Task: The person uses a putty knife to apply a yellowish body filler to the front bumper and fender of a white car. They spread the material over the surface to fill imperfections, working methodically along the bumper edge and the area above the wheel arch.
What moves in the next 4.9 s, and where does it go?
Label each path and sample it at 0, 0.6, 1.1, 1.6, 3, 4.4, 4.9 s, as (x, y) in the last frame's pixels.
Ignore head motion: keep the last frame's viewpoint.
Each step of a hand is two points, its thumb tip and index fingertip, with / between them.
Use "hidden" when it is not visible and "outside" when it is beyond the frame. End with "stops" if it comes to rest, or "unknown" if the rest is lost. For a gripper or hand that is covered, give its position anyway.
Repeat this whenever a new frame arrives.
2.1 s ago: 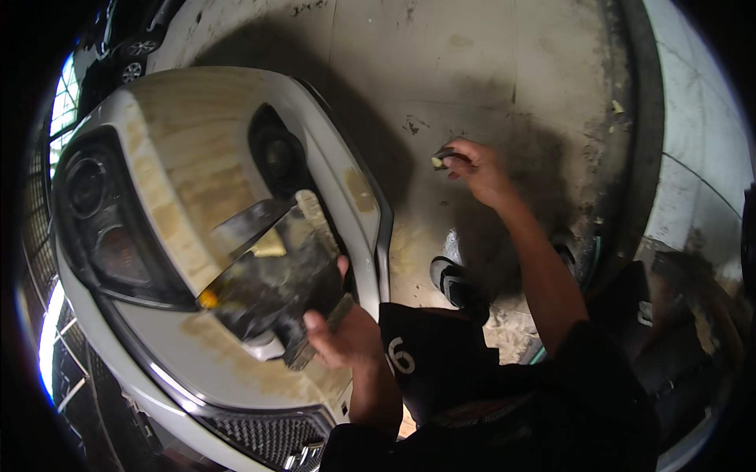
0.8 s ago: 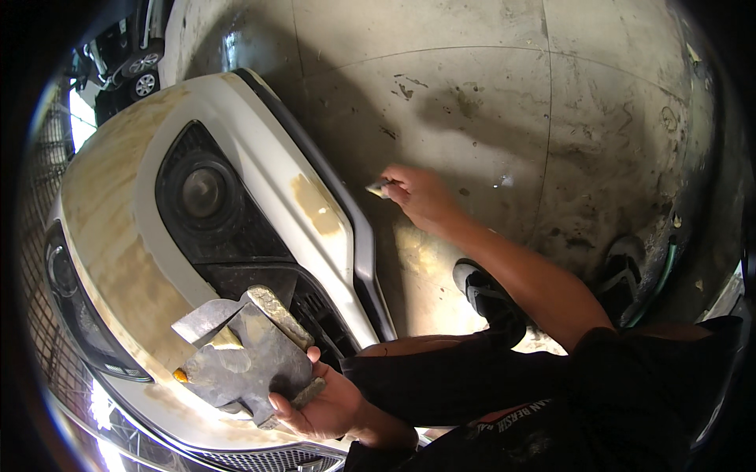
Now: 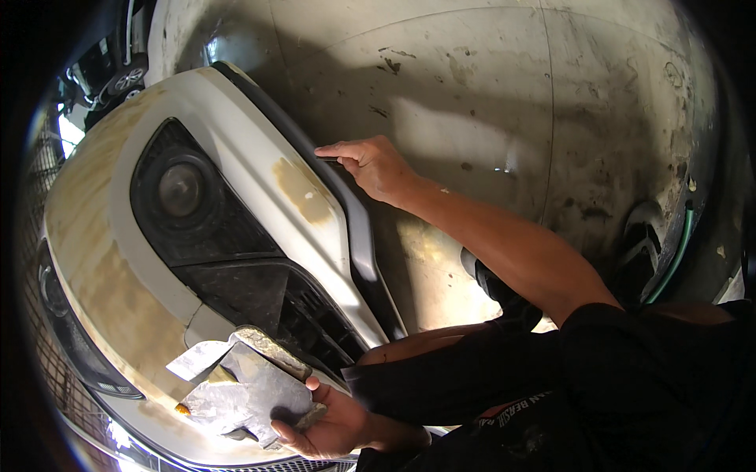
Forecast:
wide metal scraper with yellow filler and orange blob: (248, 394) (250, 403) (251, 376) (254, 345) (279, 307) (274, 321) (273, 324)
dark metal putty knife with crusted handle: (210, 355) (210, 365) (218, 326) (236, 294) (270, 243) (258, 264) (257, 270)
small dark filler spreader: (331, 158) (363, 201) (364, 148) (310, 130) (374, 162) (295, 126) (295, 134)
left hand: (277, 428)/(255, 396) (278, 423)/(256, 405) (276, 416)/(253, 379) (275, 391)/(265, 354) (279, 349)/(275, 315) (289, 359)/(261, 338) (285, 363)/(265, 336)
right hand: (345, 157)/(318, 149) (380, 212)/(358, 196) (376, 153)/(363, 140) (319, 131)/(305, 125) (385, 177)/(373, 160) (318, 124)/(295, 121) (316, 130)/(291, 131)

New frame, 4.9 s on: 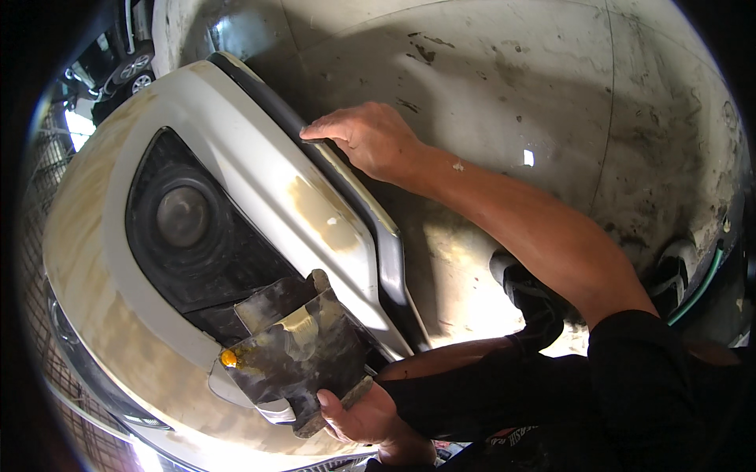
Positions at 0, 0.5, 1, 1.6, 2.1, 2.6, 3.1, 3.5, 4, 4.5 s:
wide metal scraper with yellow filler and orange blob: (298, 358) (301, 363) (301, 367) (305, 362) (307, 368) (306, 369) (308, 371) (308, 372) (307, 369) (305, 380)
dark metal putty knife with crusted handle: (276, 301) (273, 310) (275, 312) (286, 310) (287, 316) (287, 317) (290, 320) (289, 321) (288, 315) (281, 328)
small dark filler spreader: (312, 139) (373, 205) (351, 141) (280, 98) (282, 112) (287, 100) (272, 106) (297, 128) (347, 178) (381, 224)
left hand: (312, 400)/(289, 368) (311, 409)/(290, 378) (311, 409)/(295, 380) (312, 402)/(294, 375) (316, 408)/(296, 380) (315, 408)/(297, 380) (315, 408)/(298, 379) (314, 409)/(299, 383) (314, 409)/(298, 378) (314, 421)/(298, 397)
right hand: (337, 135)/(306, 136) (389, 214)/(367, 201) (372, 141)/(348, 133) (308, 100)/(282, 95) (308, 108)/(282, 104) (310, 99)/(284, 94) (302, 102)/(272, 98) (319, 125)/(295, 122) (371, 185)/(344, 172) (401, 235)/(376, 218)

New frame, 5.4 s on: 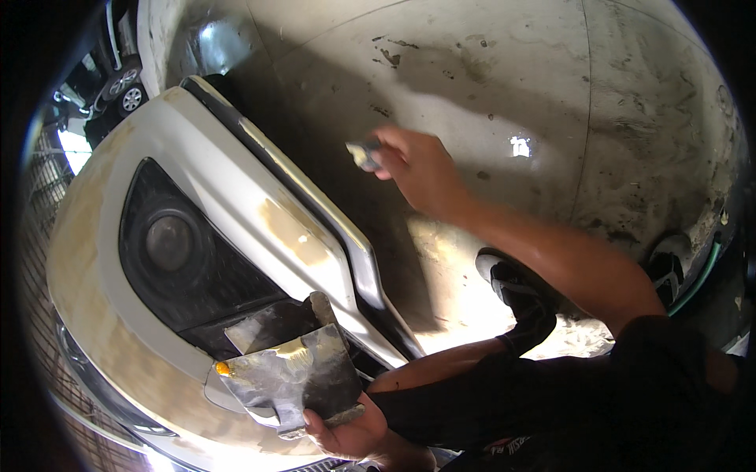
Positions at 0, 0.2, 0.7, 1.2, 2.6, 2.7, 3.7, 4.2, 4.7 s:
wide metal scraper with yellow filler and orange blob: (293, 379) (290, 374) (311, 353) (308, 341) (300, 394) (302, 393) (253, 419) (135, 414) (239, 456)
dark metal putty knife with crusted handle: (272, 326) (271, 322) (302, 295) (280, 265) (257, 342) (259, 343) (226, 389) (91, 399) (167, 456)
small dark filler spreader: (365, 155) (312, 112) (308, 110) (309, 308) (329, 370) (322, 375) hidden hidden hidden
left hand: (300, 422)/(292, 384) (298, 425)/(291, 383) (305, 392)/(305, 365) (295, 387)/(291, 333) (299, 430)/(274, 376) (299, 430)/(275, 376) (270, 446)/(251, 407) (209, 453)/(170, 404) (242, 460)/(210, 440)
right hand: (378, 156)/(370, 147) (322, 110)/(314, 111) (320, 98)/(308, 110) (333, 312)/(310, 303) (337, 375)/(346, 370) (330, 380)/(334, 374) unknown

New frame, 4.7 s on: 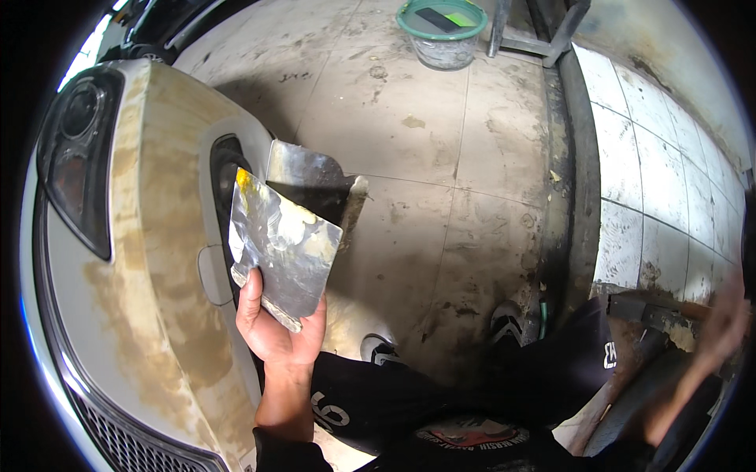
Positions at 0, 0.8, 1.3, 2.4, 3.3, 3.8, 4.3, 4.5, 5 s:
wide metal scraper with yellow filler and orange blob: (281, 248) (202, 329) hidden (203, 327) (224, 314) (277, 282) (236, 272) (253, 253) (252, 246)
dark metal putty knife with crusted handle: (312, 181) (352, 266) (344, 277) (321, 217) (327, 163) (330, 272) (341, 286) (330, 302) (320, 273)
left hand: (245, 275)/(259, 232) (189, 350)/(170, 284) unknown
right hand: (722, 264)/(733, 242) (369, 284)/(348, 267) (354, 299)/(332, 282) (334, 234)/(313, 219) (335, 171)/(333, 157) (316, 245)/(319, 231) (348, 297)/(347, 293) (337, 312)/(332, 310) (325, 279)/(318, 273)

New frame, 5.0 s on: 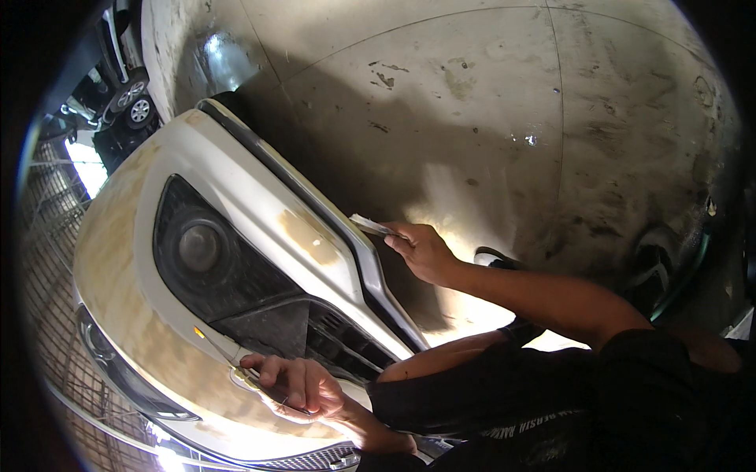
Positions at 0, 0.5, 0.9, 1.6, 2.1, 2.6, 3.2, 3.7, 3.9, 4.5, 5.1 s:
wide metal scraper with yellow filler and orange blob: (248, 376) (249, 377) (256, 377) (259, 367) (255, 369) (261, 378) (231, 446) (131, 358) (142, 310) (90, 254) (150, 297)
dark metal putty knife with crusted handle: (376, 228) (316, 170) (271, 123) (397, 263) (331, 194) (267, 121) (296, 129) (272, 106) (273, 102) (279, 137) (266, 132)
left hand: (265, 399)/(243, 353) (255, 393)/(248, 358) (265, 394)/(253, 360) (264, 383)/(257, 347) (261, 380)/(257, 350) (265, 396)/(258, 357) (237, 457)/(214, 430) (155, 389)/(127, 364) (147, 343)/(143, 300) (97, 271)/(98, 240) (144, 321)/(152, 280)
right hand: (385, 236)/(375, 225) (331, 185)/(325, 180) (290, 133)/(295, 129) (410, 274)/(399, 261) (352, 208)/(345, 203) (280, 135)/(284, 127) (303, 143)/(304, 141) (280, 116)/(276, 117) (278, 110)/(278, 112) (286, 141)/(285, 141) (276, 130)/(285, 137)

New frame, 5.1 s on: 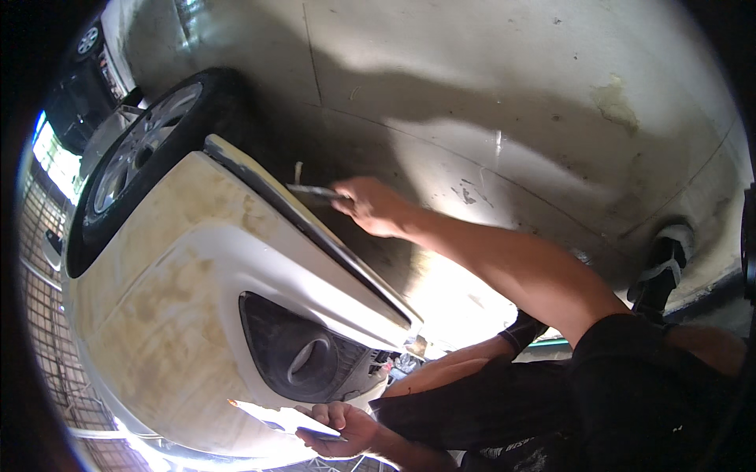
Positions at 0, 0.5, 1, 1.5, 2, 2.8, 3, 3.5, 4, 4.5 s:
wide metal scraper with yellow filler and orange blob: (287, 420) (289, 424) (297, 422) (298, 414) (302, 413) (309, 414) (310, 415) (320, 419) (315, 418) (315, 409)
dark metal putty knife with crusted handle: (313, 195) (328, 217) (305, 200) (324, 209) (271, 160) (253, 129) (253, 141) (211, 116) (272, 149) (242, 78)
left hand: (292, 438)/(282, 409) (295, 442)/(287, 414) (309, 439)/(304, 424) (302, 432)/(310, 420) (310, 430)/(310, 420) (309, 430)/(314, 423) (312, 432)/(316, 421) (322, 437)/(325, 426) (315, 436)/(316, 421) (318, 427)/(318, 415)
right hand: (333, 203)/(336, 204) (346, 223)/(335, 217) (326, 208)/(315, 204) (344, 215)/(336, 210) (290, 168)/(283, 164) (275, 134)/(276, 126) (273, 147)/(277, 141) (226, 119)/(231, 105) (293, 154)/(295, 145) (254, 88)/(262, 83)

